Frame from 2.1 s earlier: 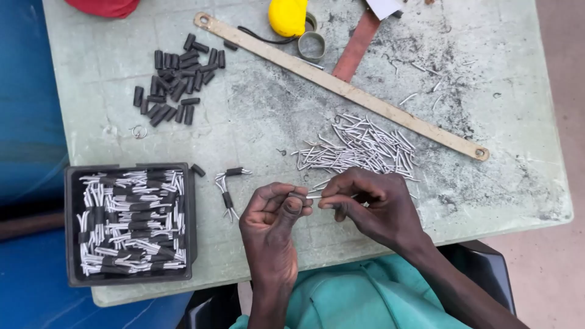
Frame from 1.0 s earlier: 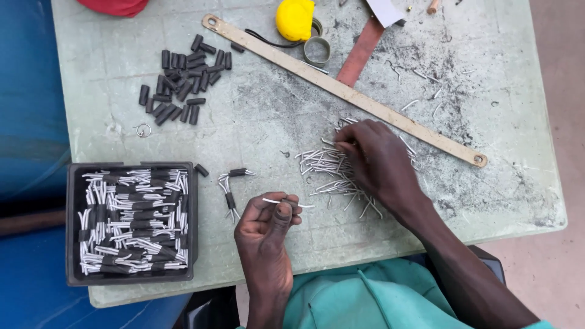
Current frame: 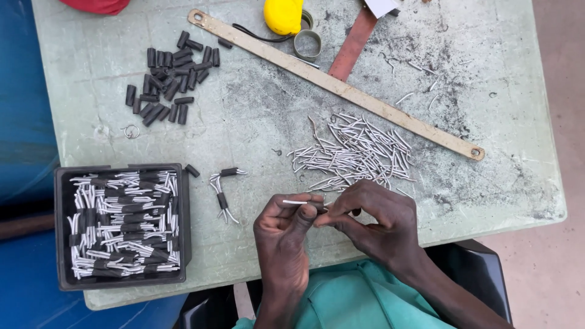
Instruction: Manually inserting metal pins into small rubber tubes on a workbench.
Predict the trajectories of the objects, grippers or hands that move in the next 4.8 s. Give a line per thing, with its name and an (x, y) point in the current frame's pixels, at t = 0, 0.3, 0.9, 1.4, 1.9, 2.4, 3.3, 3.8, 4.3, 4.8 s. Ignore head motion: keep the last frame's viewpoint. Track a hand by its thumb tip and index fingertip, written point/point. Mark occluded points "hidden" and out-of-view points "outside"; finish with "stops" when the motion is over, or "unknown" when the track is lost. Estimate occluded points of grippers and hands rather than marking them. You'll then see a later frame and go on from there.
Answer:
black rubber tube: (315, 207) (311, 210) (282, 204) (303, 206) (313, 210) (272, 204) (305, 199) (318, 211) (324, 212) (280, 208)
metal pin: hidden hidden hidden hidden hidden hidden (345, 207) (332, 213) hidden hidden
left hand: (313, 205)/(309, 200) (306, 210)/(305, 205) (275, 203)/(279, 201) (297, 202)/(296, 209) (314, 212)/(310, 207) (270, 203)/(270, 192) (298, 200)/(299, 192) (312, 209)/(315, 204) (313, 214)/(317, 205) (274, 209)/(271, 201)
right hand: (317, 224)/(330, 216) (324, 194)/(328, 195) (345, 156)/(349, 167) (326, 207)/(324, 206) (324, 213)/(332, 210) (415, 145)/(424, 144) (354, 211)/(368, 210) (331, 225)/(345, 226) (333, 213)/(338, 218) (401, 178)/(400, 172)

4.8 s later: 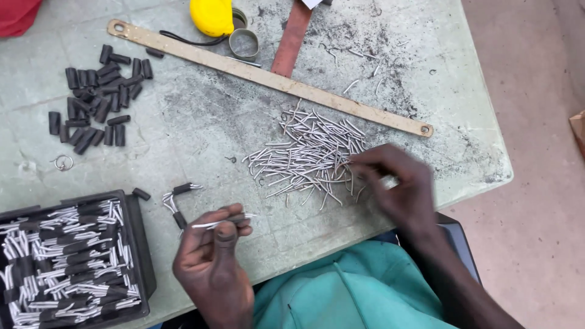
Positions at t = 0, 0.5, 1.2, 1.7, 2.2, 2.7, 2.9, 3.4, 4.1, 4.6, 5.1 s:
black rubber tube: (235, 219) (236, 217) (245, 224) (261, 228) (263, 226) (270, 241) (262, 240) (205, 217) (190, 215) stops
metal pin: hidden hidden (309, 218) (280, 227) (284, 225) hidden hidden hidden hidden hidden hidden
left hand: (227, 222)/(225, 214) (229, 216)/(234, 211) (239, 224)/(250, 211) (255, 222)/(266, 216) (259, 219)/(269, 216) (265, 234)/(277, 212) (263, 233)/(269, 224) (169, 257)/(155, 239) (137, 193)/(117, 169) (126, 75)/(122, 67) (258, 190)/(258, 174)
right hand: (353, 168)/(351, 162) (334, 202)/(323, 197) (313, 224)/(314, 216) (285, 227)/(280, 220) (291, 227)/(301, 226) (285, 238)/(304, 231) (279, 241)/(284, 227) (210, 223)/(223, 218) (278, 155)/(276, 151) (319, 128)/(306, 126) (315, 173)/(312, 179)

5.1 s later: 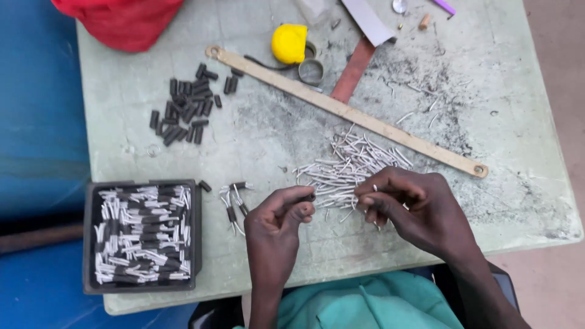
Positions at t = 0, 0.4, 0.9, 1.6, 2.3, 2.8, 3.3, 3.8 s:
black rubber tube: (309, 197) (319, 212) (320, 217) (336, 225) (318, 227) (325, 231) (340, 237) (305, 232)
left hand: (309, 201)/(311, 188) (317, 212)/(328, 202) (320, 218)/(323, 206) (333, 227)/(337, 216) (315, 230)/(319, 216) (322, 231)/(326, 219) (335, 239)/(340, 228) (301, 235)/(304, 223)
right hand: (364, 195)/(360, 200) (349, 206)/(343, 208) (358, 218)/(347, 212) (352, 228)/(342, 216) (375, 225)/(378, 221) (370, 225)/(360, 220) (353, 233)/(359, 220) (338, 192)/(339, 183)

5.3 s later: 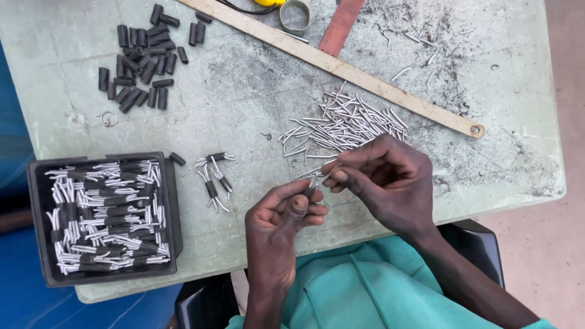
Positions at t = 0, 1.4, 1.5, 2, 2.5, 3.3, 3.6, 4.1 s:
black rubber tube: (309, 191) (315, 194) (312, 198) (277, 218) (225, 179) hidden hidden hidden
left hand: (305, 197)/(309, 181) (311, 196)/(316, 184) (309, 203)/(313, 190) (266, 222)/(266, 221) (198, 228)/(192, 213) (223, 166)/(226, 153) (227, 147)/(233, 136) (271, 136)/(253, 108)
right hand: (335, 175)/(342, 162) (325, 189)/(319, 189) (321, 197)/(319, 195) (283, 225)/(286, 220) (223, 199)/(229, 186) (203, 50)/(200, 46) (205, 60)/(190, 50) (273, 130)/(273, 110)

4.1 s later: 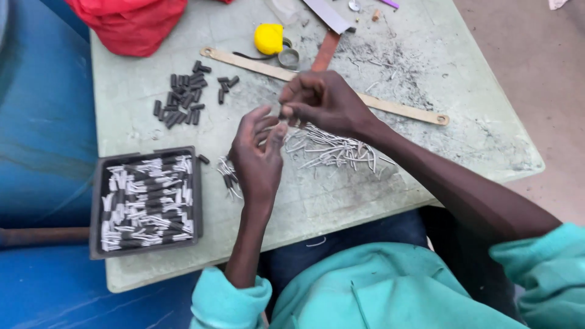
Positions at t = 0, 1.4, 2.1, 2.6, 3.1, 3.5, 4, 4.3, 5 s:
black rubber tube: (283, 113) (297, 138) (300, 120) (304, 133) (300, 130) (307, 136) (307, 135) (318, 139) (320, 140)
left hand: (280, 124)/(267, 107) (301, 144)/(299, 133) (307, 119)/(307, 118) (309, 133)/(310, 133) (307, 129)/(308, 132) (304, 133)/(306, 133) (305, 133)/(308, 133) (318, 138)/(319, 138) (318, 137)/(319, 137)
right hand: (280, 113)/(280, 102) (333, 131)/(331, 123) (342, 114)/(342, 108) (358, 138)/(353, 122) (350, 118)/(351, 120) (335, 136)/(336, 137) (337, 143)/(336, 142) (333, 150)/(334, 134) (336, 148)/(338, 141)

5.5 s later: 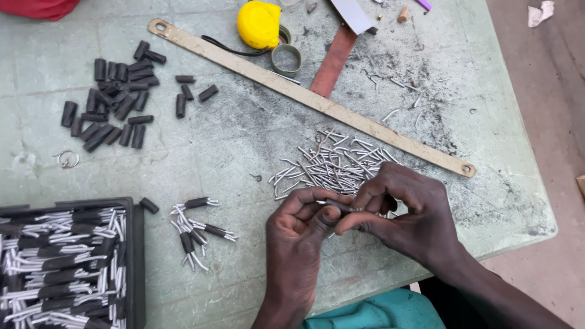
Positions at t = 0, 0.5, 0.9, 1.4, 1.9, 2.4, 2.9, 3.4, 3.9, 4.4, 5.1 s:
black rubber tube: (338, 206) (305, 189) (308, 188) (311, 190) (309, 192) (327, 201) (322, 198) (317, 194) (319, 195) (331, 205) (323, 196)
metal pin: hidden hidden (368, 194) (347, 204) (342, 207) (342, 208) hidden hidden hidden hidden hidden
metal pin: hidden hidden hidden hidden hidden hidden hidden hidden (346, 207) (348, 237) (361, 224)
left hand: (339, 207)/(336, 198) (304, 191)/(302, 183) (307, 189)/(306, 182) (312, 192)/(309, 184) (311, 191)/(310, 185) (328, 201)/(330, 194) (316, 195)/(328, 185) (306, 186)/(317, 181) (308, 189)/(317, 183) (321, 197)/(331, 192) (312, 192)/(321, 189)
right hand: (337, 227)/(358, 211) (375, 179)/(376, 175) (379, 199)/(381, 202) (368, 208)/(368, 216) (359, 211)/(364, 219) (351, 211)/(349, 210) (380, 165)/(383, 166) (384, 160)/(382, 166) (355, 211)/(350, 203) (350, 212)/(388, 208) (349, 204)/(348, 202)

